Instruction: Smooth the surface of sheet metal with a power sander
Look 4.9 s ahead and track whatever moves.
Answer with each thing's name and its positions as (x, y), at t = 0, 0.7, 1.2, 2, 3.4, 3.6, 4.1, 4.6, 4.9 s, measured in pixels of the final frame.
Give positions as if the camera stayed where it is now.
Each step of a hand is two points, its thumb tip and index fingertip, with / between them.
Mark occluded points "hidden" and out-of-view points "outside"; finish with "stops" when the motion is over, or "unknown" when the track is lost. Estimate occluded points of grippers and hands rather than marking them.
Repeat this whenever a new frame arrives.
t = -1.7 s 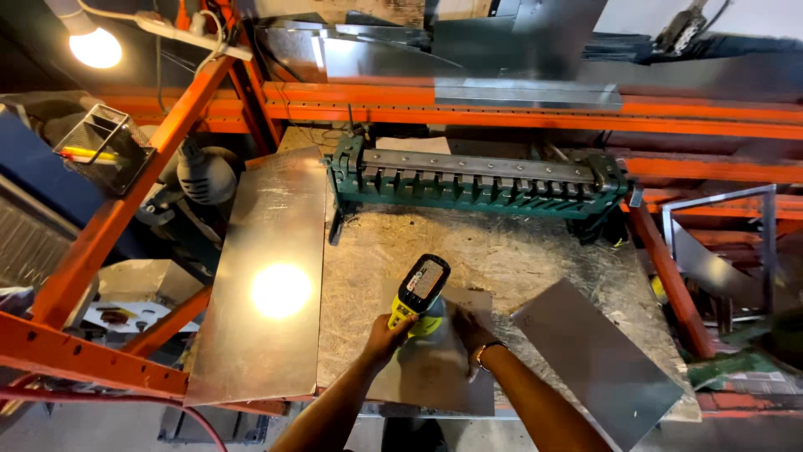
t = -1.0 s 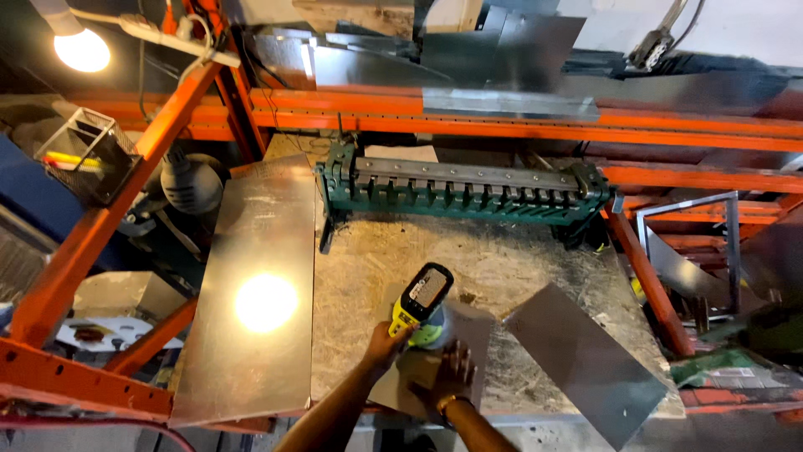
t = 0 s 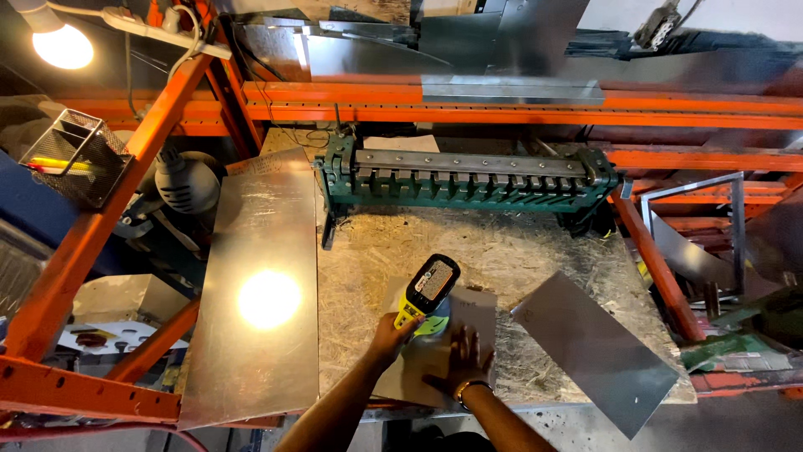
yellow-green cordless power sander: (427, 299) (424, 295) (429, 296) (430, 294) (448, 286) (455, 285) (476, 277) (475, 278) (456, 277)
left hand: (423, 320)/(418, 330) (420, 317)/(417, 327) (424, 317)/(420, 327) (426, 313)/(420, 327) (445, 305)/(438, 321) (453, 303)/(445, 316) (473, 295)/(470, 303) (471, 293)/(463, 304) (450, 292)/(441, 304)
right hand: (419, 377)/(458, 331) (418, 375)/(456, 329) (420, 376)/(454, 333) (423, 376)/(457, 325) (437, 370)/(457, 333) (448, 366)/(461, 334) stops

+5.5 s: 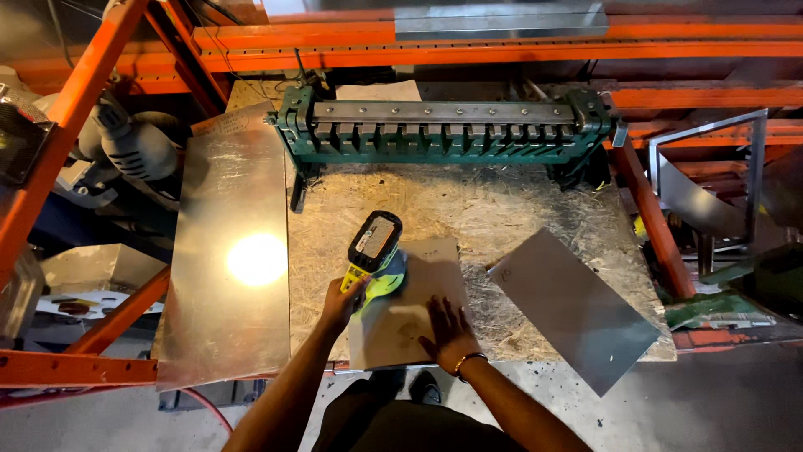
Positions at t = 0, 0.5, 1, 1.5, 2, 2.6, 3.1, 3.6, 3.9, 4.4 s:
yellow-green cordless power sander: (375, 257) (388, 279) (376, 253) (373, 289) (402, 274) (394, 289) (439, 275) (403, 275) (434, 280) (445, 254)
left hand: (369, 279)/(362, 293) (382, 305)/(379, 315) (376, 274)/(372, 290) (370, 316)/(367, 329) (401, 297)/(394, 311) (393, 315)/(389, 329) (438, 298)/(433, 309) (406, 294)/(399, 313) (434, 306)/(430, 316) (446, 277)/(443, 283)
right hand: (419, 337)/(429, 302) (420, 338)/(429, 303) (422, 339)/(431, 307) (423, 340)/(431, 307) (420, 350)/(430, 312) (431, 368)/(446, 328) (428, 373)/(445, 331) stops

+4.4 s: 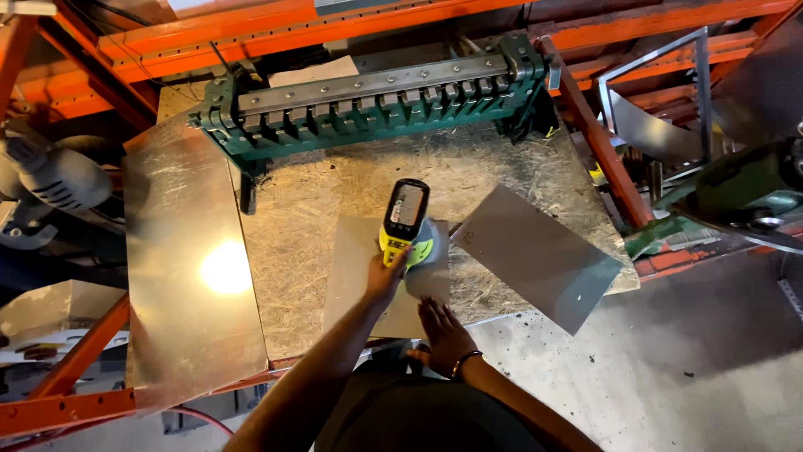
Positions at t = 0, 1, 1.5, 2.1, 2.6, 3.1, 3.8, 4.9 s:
yellow-green cordless power sander: (405, 227) (412, 212) (332, 249) (353, 290) (383, 239) (335, 260) (356, 252) (353, 268)
small square metal sheet: (388, 277) (387, 285) (384, 291) (376, 287) (377, 285) (378, 276) (372, 269) (370, 275)
left hand: (409, 250)/(409, 257) (415, 233)/(414, 239) (331, 269)/(331, 286) (359, 315)/(354, 332) (389, 259)/(382, 273) (337, 281)/(335, 296) (355, 281)/(349, 293) (344, 293)/(333, 304)
right hand: (406, 351)/(419, 306) (410, 353)/(421, 307) (411, 349)/(418, 306) (406, 357)/(415, 298) (399, 350)/(414, 295) (391, 318)/(415, 268) (352, 327)/(399, 283) (366, 339)/(401, 281)

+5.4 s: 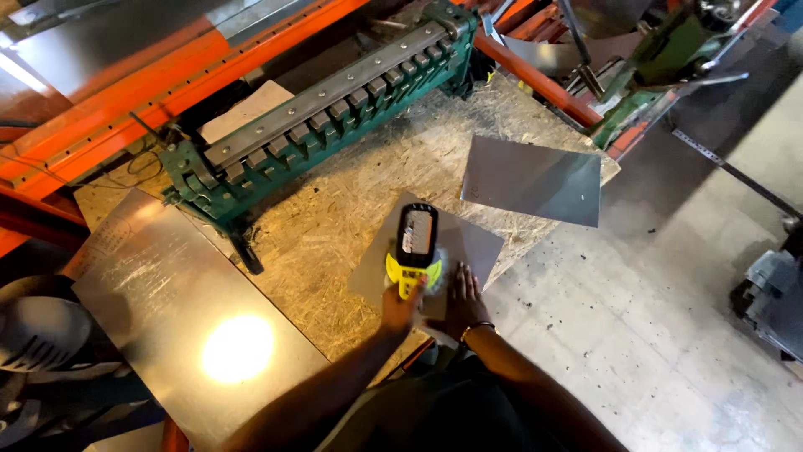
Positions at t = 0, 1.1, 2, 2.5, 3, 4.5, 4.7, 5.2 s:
yellow-green cordless power sander: (414, 254) (421, 223) (423, 252) (403, 221) (404, 253) (473, 242) (452, 246) (392, 221)
left hand: (427, 280)/(422, 300) (431, 241)/(417, 268) (422, 278)/(416, 293) (406, 242)/(397, 264) (409, 276)/(402, 302) (468, 260)/(452, 274) (443, 263)/(431, 273) (385, 237)/(377, 258)
right hand: (423, 330)/(452, 275) (423, 351)/(442, 282) (447, 351)/(448, 281) (444, 340)/(448, 276) (424, 342)/(447, 280) (433, 330)/(433, 298) (432, 337)/(436, 301) (433, 324)/(436, 288)

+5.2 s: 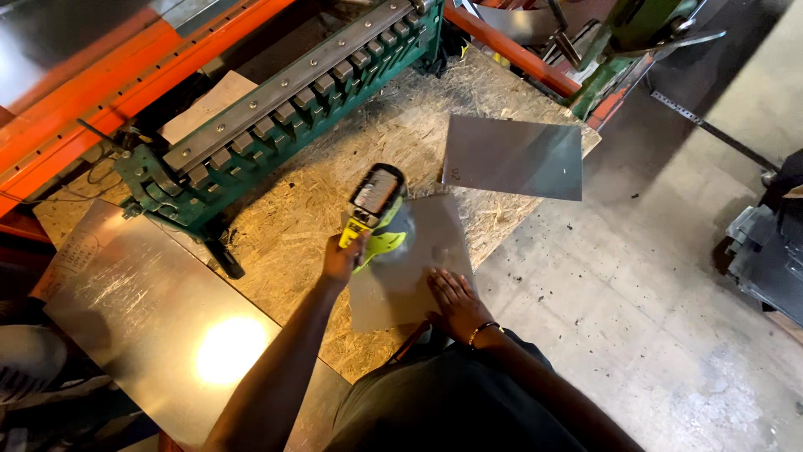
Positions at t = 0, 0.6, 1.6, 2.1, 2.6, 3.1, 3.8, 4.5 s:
yellow-green cordless power sander: (375, 215) (374, 245) (452, 215) (415, 231) (379, 256) (397, 239) (439, 214) (394, 218)
left hand: (370, 232)/(363, 253) (375, 269)/(369, 296) (445, 237)/(432, 253) (406, 250)/(394, 268) (378, 284)/(371, 308) (398, 264)/(393, 288) (434, 234)/(422, 254) (390, 238)/(380, 262)
right hand: (426, 314)/(426, 278) (429, 306)/(430, 271) (430, 306)/(433, 273) (441, 308)/(447, 270) (409, 316)/(451, 261) (411, 317)/(449, 260) (412, 316)/(449, 259) (420, 319)/(444, 255)

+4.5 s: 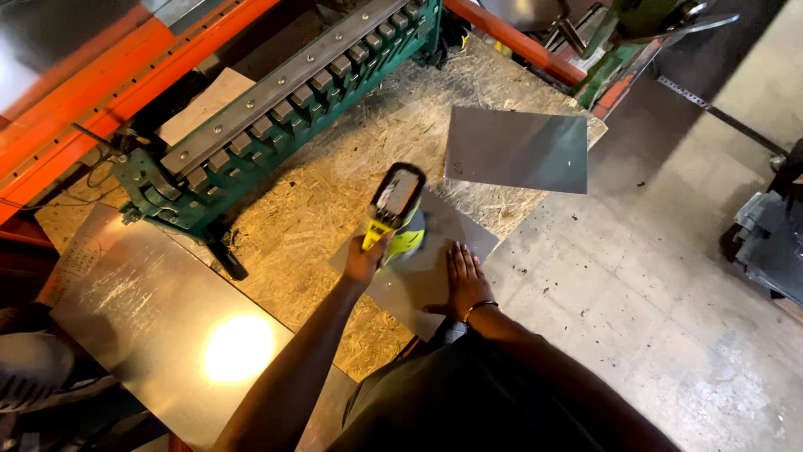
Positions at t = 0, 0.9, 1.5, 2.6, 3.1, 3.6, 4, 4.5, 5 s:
yellow-green cordless power sander: (397, 213) (393, 282) (373, 228) (450, 207) (395, 238) (402, 262) (409, 219) (411, 181) (413, 198)
small square metal sheet: (414, 256) (396, 262) (393, 259) (419, 257) (420, 255) (414, 254) (416, 251) (415, 251) (410, 260)
left hand: (393, 234)/(384, 258) (397, 309)/(388, 327) (381, 246)/(379, 276) (441, 228)/(431, 241) (387, 263)/(380, 289) (401, 291)/(393, 309) (414, 242)/(406, 270) (419, 196)/(414, 229) (412, 219)/(405, 249)
right hand: (425, 315)/(448, 250) (436, 318)/(428, 249) (407, 331)/(398, 296) (458, 317)/(455, 277) (437, 296)/(460, 238) (436, 305)/(454, 233) (433, 301)/(453, 233) (433, 301)/(450, 233) (438, 305)/(443, 232)

